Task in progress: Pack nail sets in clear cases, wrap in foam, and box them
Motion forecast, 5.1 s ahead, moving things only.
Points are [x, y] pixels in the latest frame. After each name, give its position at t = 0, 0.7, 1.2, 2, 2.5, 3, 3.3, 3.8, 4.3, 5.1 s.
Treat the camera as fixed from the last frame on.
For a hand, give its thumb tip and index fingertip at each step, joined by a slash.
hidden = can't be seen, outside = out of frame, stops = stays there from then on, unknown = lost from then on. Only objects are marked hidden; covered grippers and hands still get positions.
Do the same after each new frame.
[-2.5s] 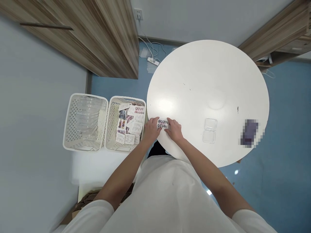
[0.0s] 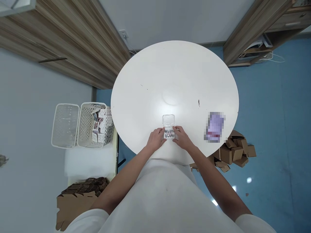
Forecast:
card of patterned press-on nails: [169, 133] [167, 134] [155, 146] [141, 162] [143, 161] [157, 158] [164, 158] [164, 159] [164, 155] [129, 135]
clear hinged plastic case: [169, 127] [167, 129] [155, 141] [141, 161] [143, 161] [157, 159] [164, 159] [164, 159] [164, 156] [129, 135]
left hand: [165, 140]/[166, 129] [164, 136]/[161, 131] [149, 145]/[150, 139] [133, 160]/[136, 149] [135, 158]/[138, 149] [143, 154]/[151, 149] [154, 162]/[162, 159] [159, 165]/[160, 154] [160, 166]/[158, 149] [130, 144]/[126, 135]
right hand: [174, 140]/[172, 127] [172, 136]/[172, 128] [163, 146]/[164, 139] [149, 162]/[150, 150] [153, 169]/[154, 154] [163, 165]/[164, 152] [172, 166]/[171, 151] [172, 166]/[171, 151] [172, 161]/[170, 148] [132, 138]/[136, 130]

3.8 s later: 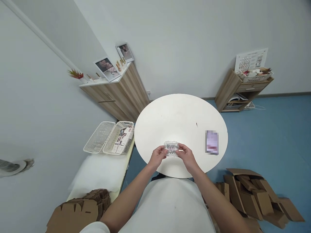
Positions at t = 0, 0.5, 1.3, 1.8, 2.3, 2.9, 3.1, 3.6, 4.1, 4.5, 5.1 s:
card of patterned press-on nails: [172, 149] [172, 148] [146, 143] [141, 137] stops
clear hinged plastic case: [172, 148] [172, 148] [146, 143] [141, 137] stops
left hand: [168, 150]/[169, 147] [169, 154]/[167, 147] [145, 150]/[143, 145] [140, 143]/[137, 137] [139, 145]/[135, 136] [139, 154]/[130, 146] [138, 162]/[127, 156] [112, 194]/[105, 191] [106, 199]/[105, 194] [107, 179]/[108, 178] [112, 173]/[114, 172]
right hand: [177, 150]/[177, 144] [177, 149]/[176, 144] [148, 144]/[151, 140] [142, 138]/[146, 136] [144, 138]/[147, 135] [143, 147]/[146, 141] [144, 152]/[146, 148] [123, 174]/[125, 170] [114, 186]/[116, 181] [111, 173]/[112, 167] [117, 177]/[113, 174]

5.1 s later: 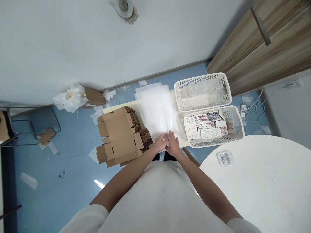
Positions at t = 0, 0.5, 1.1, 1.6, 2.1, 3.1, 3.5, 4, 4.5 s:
white foam wrapping sheet: [158, 114] [158, 114] [161, 125] [172, 146] [197, 177] [218, 195] [218, 195] [223, 189] [223, 189]
left hand: [169, 139]/[168, 134] [163, 134]/[163, 138] [165, 143]/[164, 141] [164, 157]/[162, 146] [192, 180]/[191, 163] [227, 202]/[235, 192] [208, 222]/[220, 218] [213, 203]/[224, 198] [216, 195]/[227, 184]
right hand: [167, 145]/[166, 134] [165, 144]/[163, 138] [169, 141]/[165, 136] [179, 174]/[175, 159] outside/[220, 224] [222, 232]/[234, 229] [210, 226]/[225, 225] [215, 220]/[227, 219] [219, 213]/[228, 211]

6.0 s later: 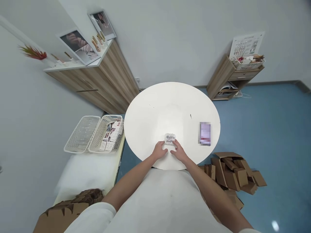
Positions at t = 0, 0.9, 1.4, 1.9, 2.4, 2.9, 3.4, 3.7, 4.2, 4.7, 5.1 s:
card of patterned press-on nails: [170, 138] [169, 145] [169, 145] [169, 145] hidden hidden hidden hidden hidden hidden hidden
clear hinged plastic case: [170, 138] [167, 146] [167, 146] [167, 146] [167, 146] [166, 148] [166, 151] [163, 158] hidden hidden hidden
white foam wrapping sheet: [170, 131] [170, 131] [172, 134] [172, 135] [172, 132] [171, 132] [170, 134] [169, 140] [169, 141] [168, 136] [168, 136]
left hand: [166, 150]/[165, 141] [162, 159]/[164, 152] [160, 162]/[162, 155] [156, 156]/[159, 156] [157, 147]/[158, 147] [158, 148]/[161, 141] [162, 159]/[166, 151] [160, 164]/[163, 157] [160, 160]/[163, 148] [161, 151]/[164, 149] [159, 147]/[158, 148]
right hand: [171, 151]/[172, 141] [173, 160]/[170, 154] [171, 157]/[170, 158] [174, 163]/[174, 159] [178, 152]/[177, 156] [178, 153]/[172, 148] [168, 161]/[169, 153] [167, 164]/[167, 158] [166, 163]/[166, 158] [169, 152]/[168, 149] [170, 147]/[170, 147]

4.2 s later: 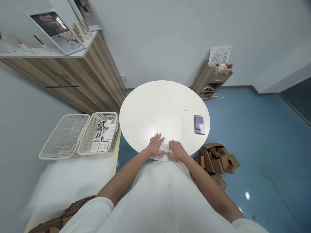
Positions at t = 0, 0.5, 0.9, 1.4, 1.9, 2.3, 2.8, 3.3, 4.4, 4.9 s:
white foam wrapping sheet: [167, 135] [165, 130] [166, 129] [166, 130] [166, 134] [165, 140] [164, 138] [163, 137] [167, 143] [163, 142]
left hand: [164, 152]/[165, 140] [164, 144]/[167, 142] [161, 140]/[160, 142] [158, 137]/[155, 135] [164, 150]/[165, 142] [165, 153]/[164, 149] [157, 144]/[155, 147] [154, 144]/[153, 145] [166, 159]/[167, 148] [159, 154]/[154, 149]
right hand: [170, 154]/[169, 150] [171, 144]/[170, 141] [172, 139]/[171, 139] [176, 137]/[174, 133] [169, 150]/[167, 144] [169, 155]/[167, 150] [171, 142]/[170, 143] [172, 139]/[171, 139] [175, 147]/[174, 145] [172, 150]/[170, 141]

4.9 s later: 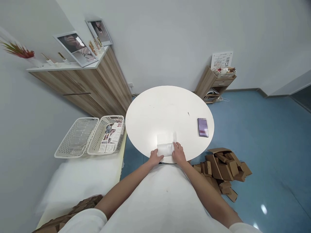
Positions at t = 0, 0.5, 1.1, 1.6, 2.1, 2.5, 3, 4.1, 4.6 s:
left hand: [162, 155]/[158, 151] [161, 152]/[159, 154] [162, 148]/[162, 150] [166, 149]/[166, 151] [166, 148]/[167, 151] [164, 156]/[166, 145] [165, 156]/[167, 146] [162, 145]/[161, 144] [162, 148]/[160, 147]
right hand: [175, 152]/[173, 143] [173, 153]/[171, 143] [166, 153]/[166, 144] [164, 156]/[165, 144] [165, 151]/[166, 144] [166, 152]/[166, 144] [165, 156]/[165, 144] [172, 152]/[171, 144] [171, 155]/[173, 144]

